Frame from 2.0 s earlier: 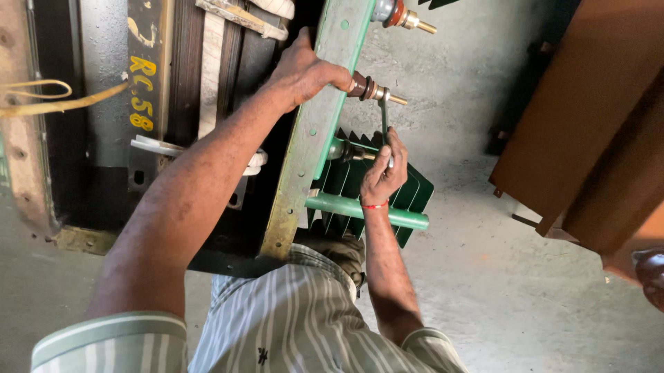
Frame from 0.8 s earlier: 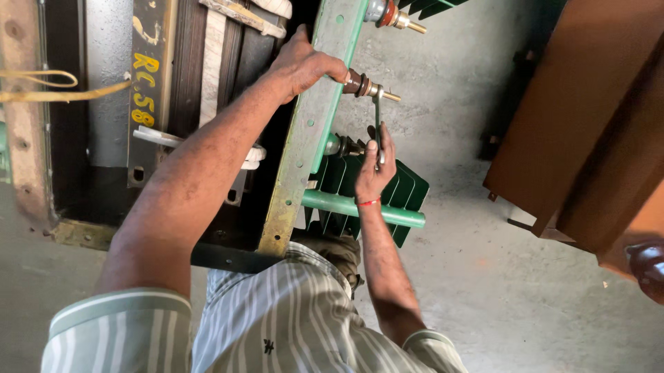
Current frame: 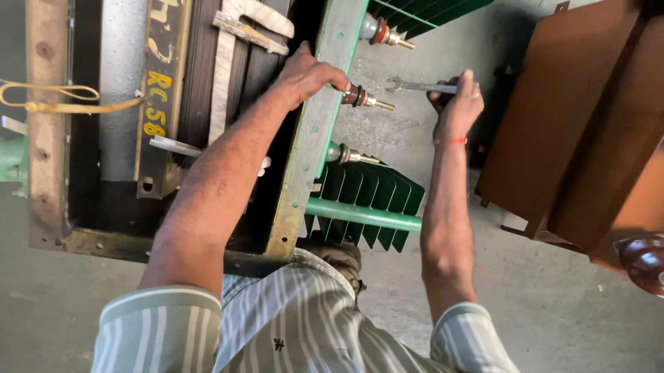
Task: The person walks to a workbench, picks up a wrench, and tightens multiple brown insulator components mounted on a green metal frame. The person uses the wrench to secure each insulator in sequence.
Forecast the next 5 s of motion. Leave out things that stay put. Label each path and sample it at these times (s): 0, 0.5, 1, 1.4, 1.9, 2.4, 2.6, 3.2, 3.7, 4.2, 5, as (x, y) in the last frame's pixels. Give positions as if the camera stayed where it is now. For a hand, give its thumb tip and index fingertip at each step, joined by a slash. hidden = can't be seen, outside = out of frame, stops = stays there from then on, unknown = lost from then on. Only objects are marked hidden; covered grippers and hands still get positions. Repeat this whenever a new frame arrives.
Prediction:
steel open-ended wrench: (431, 88) (373, 131) (386, 74) (421, 102) (376, 130) (394, 73) (432, 81) (374, 132) (391, 73) (389, 123) (386, 73)
left hand: (342, 84)/(318, 50) (335, 92)/(315, 58) (344, 94)/(311, 58) (338, 89)/(320, 54) (337, 96)/(315, 65) (347, 91)/(314, 52) (343, 85)/(325, 50) (335, 97)/(316, 63) (343, 94)/(320, 61) (338, 87)/(324, 48) (339, 92)/(321, 54)
right hand: (471, 55)/(452, 70) (376, 148)/(378, 137) outside (456, 90)/(436, 94) (379, 149)/(377, 138) outside/(426, 7) (474, 45)/(445, 62) (376, 153)/(377, 141) outside/(415, 2) (401, 131)/(401, 122) outside

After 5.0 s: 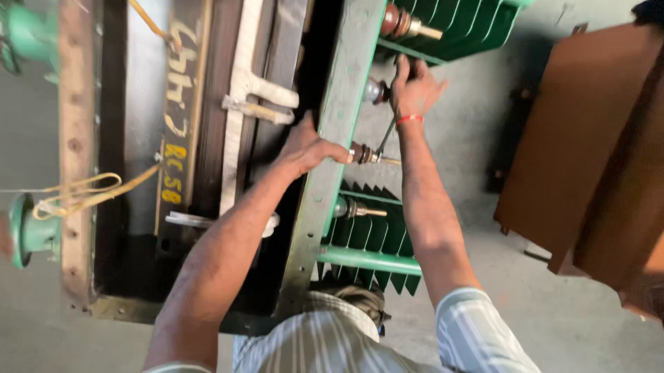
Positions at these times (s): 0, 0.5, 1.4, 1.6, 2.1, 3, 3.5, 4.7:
steel open-ended wrench: (392, 126) (419, 172) (388, 173) (394, 129) (424, 171) (385, 174) (395, 127) (440, 158)
left hand: (345, 153)/(328, 112) (345, 147)/(331, 108) (346, 168)/(316, 120) (346, 159)/(320, 121) (344, 148)/(333, 111) (345, 166)/(310, 129) (355, 128)/(329, 107) (378, 61)/(326, 34)
right hand: (401, 38)/(407, 41) (440, 175)/(432, 168) (422, 159)/(406, 168) (410, 34)/(413, 57) (448, 179)/(439, 171) (407, 169)/(401, 179) (411, 76)/(412, 87) (464, 156)/(451, 155)

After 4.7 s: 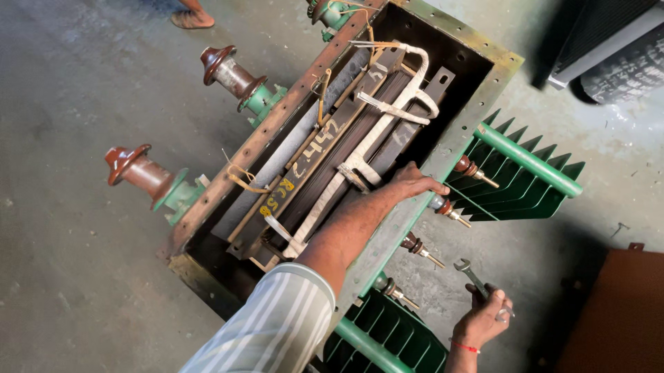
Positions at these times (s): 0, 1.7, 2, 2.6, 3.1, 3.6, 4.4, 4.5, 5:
steel open-ended wrench: (479, 286) (490, 207) (467, 255) (448, 255) (525, 208) (453, 255) (480, 251) (465, 252) (476, 209)
left hand: (448, 193)/(415, 168) (423, 212)/(407, 178) (419, 210)/(408, 182) (418, 217)/(405, 185) (425, 212)/(410, 181) (420, 212)/(404, 178) (422, 212)/(410, 181) (423, 212)/(408, 176) (423, 213)/(401, 175)
right hand: (502, 291)/(490, 287) (533, 169)/(524, 185) (474, 266)/(475, 260) (442, 269)/(449, 261) (546, 196)/(536, 203) (452, 267)/(455, 261) (504, 256)/(496, 255) (473, 256)/(473, 253) (497, 173)/(491, 192)

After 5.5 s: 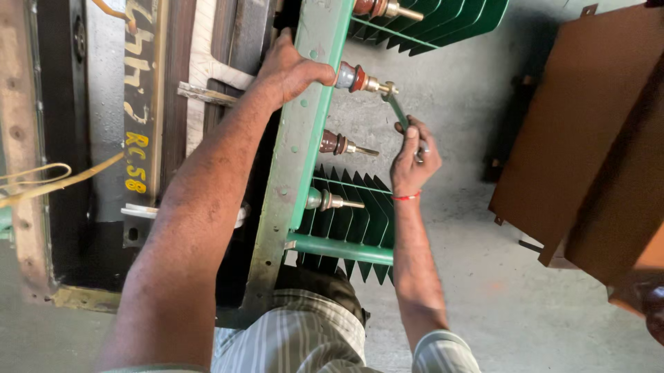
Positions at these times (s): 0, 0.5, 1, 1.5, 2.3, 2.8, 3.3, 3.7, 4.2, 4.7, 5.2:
steel open-ended wrench: (402, 117) (400, 81) (399, 118) (388, 108) (379, 124) (391, 48) (395, 120) (377, 121) (445, 26) (375, 123) (375, 121)
left hand: (327, 82)/(287, 27) (328, 87)/(283, 34) (332, 81)/(292, 25) (332, 87)/(291, 38) (330, 81)/(299, 31) (333, 87)/(287, 33) (333, 82)/(292, 23) (332, 86)/(288, 32) (336, 81)/(290, 27) (330, 79)/(300, 31) (327, 86)/(292, 36)
right hand: (414, 119)/(413, 112) (407, 28)/(403, 42) (413, 123)/(407, 113) (398, 72)/(388, 83) (378, 133)/(382, 119) outside (405, 125)/(408, 113) (372, 144)/(376, 131) outside (380, 147)/(383, 136) (370, 147)/(374, 136)

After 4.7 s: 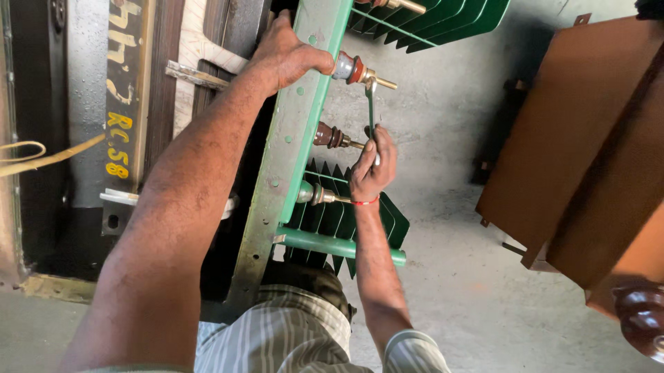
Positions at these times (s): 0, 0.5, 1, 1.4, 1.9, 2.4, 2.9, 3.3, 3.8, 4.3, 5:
steel open-ended wrench: (371, 119) (371, 116) (436, 17) (385, 114) (378, 112) (423, 39) (373, 119) (378, 107) (432, 40) (372, 118) (388, 40)
left hand: (328, 71)/(299, 19) (324, 78)/(290, 23) (333, 71)/(291, 15) (332, 72)/(294, 8) (330, 82)/(284, 28) (333, 67)/(291, 9) (326, 67)/(297, 19) (324, 85)/(281, 31) (335, 68)/(289, 8) (329, 68)/(295, 8) (329, 73)/(297, 25)
right hand: (375, 143)/(378, 133) (365, 143)/(369, 132) outside (391, 129)/(392, 116) (403, 100)/(390, 94) outside/(441, 10) (370, 133)/(380, 116) (412, 89)/(403, 79) outside (373, 135)/(382, 118) outside

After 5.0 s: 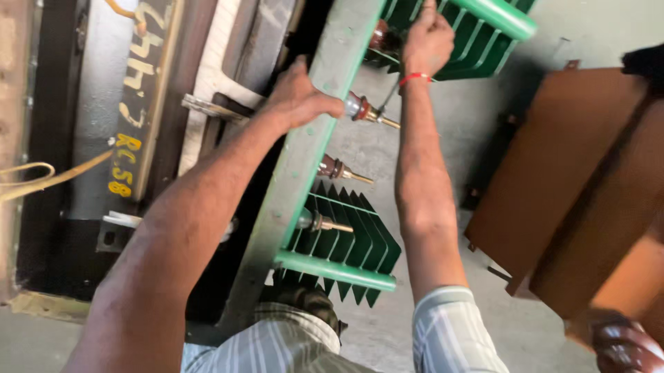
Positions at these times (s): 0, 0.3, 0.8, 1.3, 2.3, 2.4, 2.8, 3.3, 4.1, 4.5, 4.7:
steel open-ended wrench: (397, 83) (443, 85) (373, 151) (387, 147) (441, 109) (440, 103) (415, 77) (427, 18) (413, 86) (413, 82) (420, 62)
left hand: (340, 112)/(312, 61) (345, 104)/(309, 45) (338, 105)/(314, 52) (332, 121)/(302, 74) (394, 16)/outside (388, 17)/outside (358, 33)/outside (364, 44)/outside (365, 41)/outside (362, 43)/outside (365, 41)/outside
right hand: outside/(426, 19) (471, 49)/(452, 64) (369, 169)/(379, 152) (417, 164)/(390, 168) (461, 110)/(452, 102) (453, 114)/(449, 104) (420, 86)/(417, 82) outside (414, 105)/(411, 101) (421, 89)/(416, 85) (427, 59)/(423, 64)

